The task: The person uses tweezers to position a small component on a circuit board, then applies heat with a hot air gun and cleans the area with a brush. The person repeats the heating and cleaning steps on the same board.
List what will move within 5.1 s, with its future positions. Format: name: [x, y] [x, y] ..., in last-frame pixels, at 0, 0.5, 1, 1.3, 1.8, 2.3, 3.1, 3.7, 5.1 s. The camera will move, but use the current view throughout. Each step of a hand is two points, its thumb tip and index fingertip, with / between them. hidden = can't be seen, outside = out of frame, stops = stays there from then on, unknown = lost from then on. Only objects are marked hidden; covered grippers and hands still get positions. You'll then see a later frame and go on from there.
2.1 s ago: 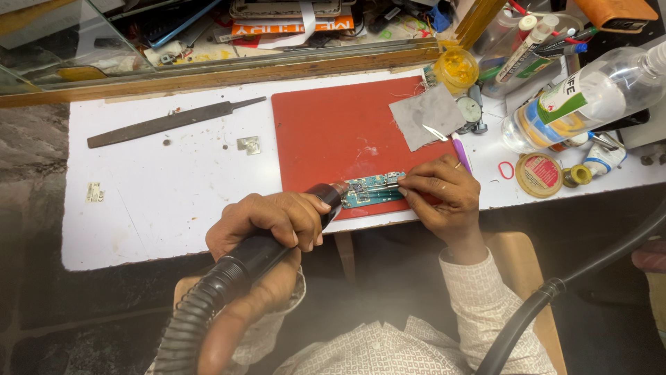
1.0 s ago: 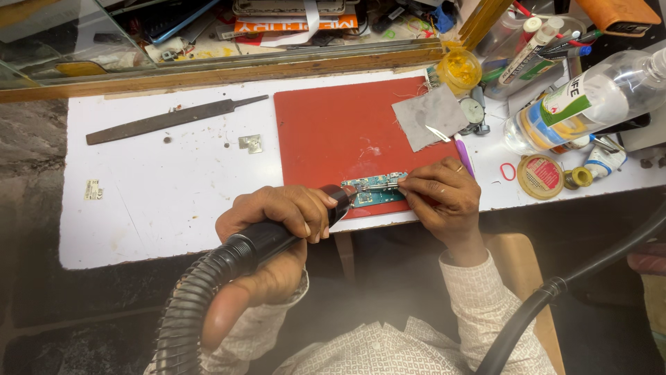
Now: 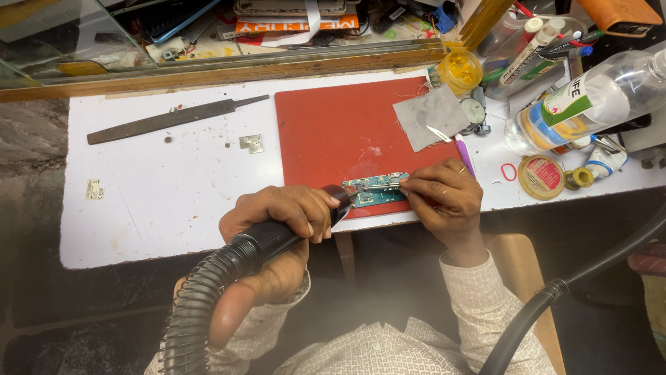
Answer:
black hot air gun with ribbed hose: [289, 225] [289, 225] [290, 225] [290, 224] [293, 223] [291, 222] [285, 226] [276, 230] [282, 230]
metal tweezers: [390, 185] [390, 185] [390, 185] [390, 186] [390, 186] [391, 187] [476, 110] [481, 71] [387, 191]
left hand: [217, 320]/[300, 229] [218, 321]/[300, 229] [219, 322]/[302, 230] [220, 320]/[301, 228] [224, 317]/[305, 229] [225, 314]/[305, 226] [211, 333]/[297, 234] [199, 347]/[288, 237] [215, 330]/[299, 235]
right hand: [403, 186]/[405, 181] [403, 187]/[405, 181] [403, 188]/[405, 181] [402, 188]/[404, 181] [402, 188]/[404, 181] [402, 187]/[405, 182] [484, 121]/[486, 118] [492, 76]/[494, 67] [405, 195]/[402, 189]

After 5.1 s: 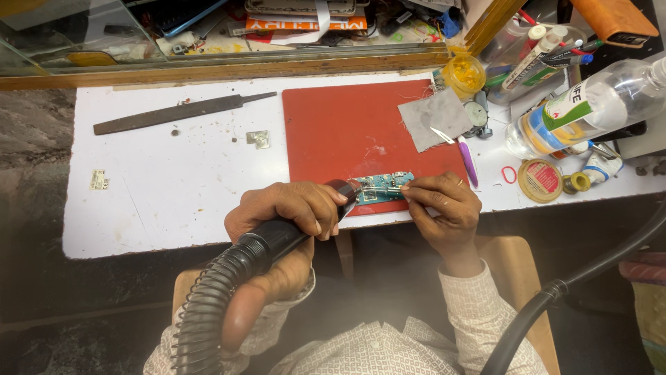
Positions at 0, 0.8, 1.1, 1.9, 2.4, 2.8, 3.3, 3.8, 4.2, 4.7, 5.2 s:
left hand: [232, 318]/[310, 228] [243, 312]/[312, 223] [243, 311]/[316, 223] [249, 307]/[319, 222] [244, 310]/[315, 223] [244, 309]/[314, 224] [237, 305]/[311, 221] [246, 306]/[317, 222] stops

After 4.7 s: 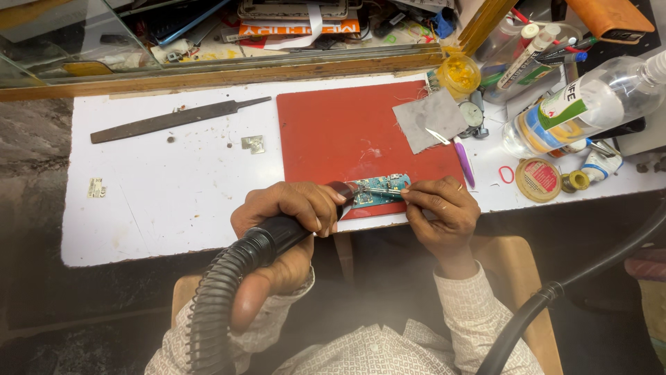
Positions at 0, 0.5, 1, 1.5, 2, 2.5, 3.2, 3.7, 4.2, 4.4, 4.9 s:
left hand: [237, 313]/[309, 224] [238, 311]/[309, 225] [239, 314]/[311, 226] [240, 313]/[314, 227] [244, 315]/[314, 228] [251, 309]/[311, 216] [243, 316]/[314, 230] [242, 321]/[310, 229] [258, 262]/[314, 206] [244, 315]/[312, 226] [248, 314]/[311, 230]

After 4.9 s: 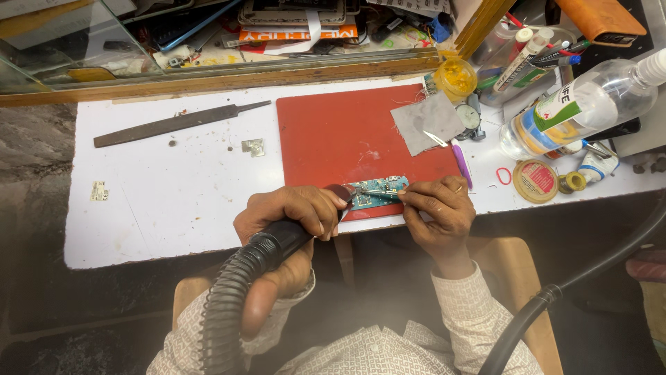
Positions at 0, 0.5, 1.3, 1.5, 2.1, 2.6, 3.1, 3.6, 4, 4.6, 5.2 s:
left hand: [250, 312]/[311, 232] [245, 313]/[312, 234] [268, 282]/[314, 202] [242, 315]/[312, 229] [242, 321]/[311, 234] [249, 321]/[313, 232] [248, 318]/[313, 234] [246, 318]/[315, 231] [246, 322]/[313, 232] [247, 316]/[312, 234] [241, 319]/[312, 235]

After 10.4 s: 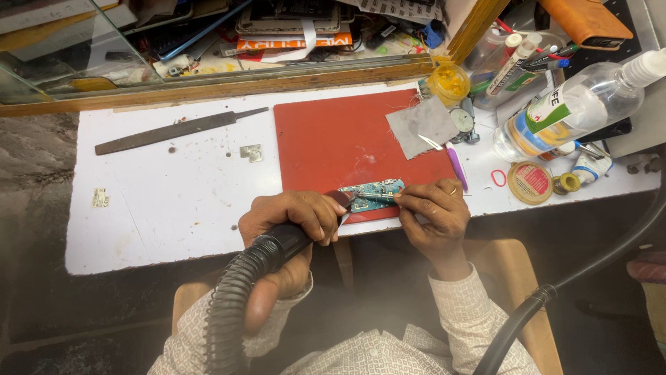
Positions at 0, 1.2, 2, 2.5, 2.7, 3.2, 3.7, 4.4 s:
black hot air gun with ribbed hose: [296, 229] [297, 227] [298, 227] [299, 228] [299, 238] [304, 267] [303, 302] [289, 284]
metal tweezers: [385, 197] [386, 196] [387, 195] [388, 195] [393, 191] [403, 194] [419, 207] [388, 196]
left hand: [251, 317]/[310, 235] [251, 318]/[316, 232] [254, 320]/[316, 231] [253, 321]/[317, 232] [291, 284]/[319, 236] [346, 282]/[320, 295] [354, 344]/[326, 357] [339, 353]/[316, 339]
right hand: [402, 201]/[398, 197] [402, 200]/[398, 196] [403, 201]/[399, 197] [405, 200]/[401, 197] [410, 197]/[408, 194] [421, 198]/[420, 195] [433, 216]/[436, 211] [408, 200]/[402, 197]

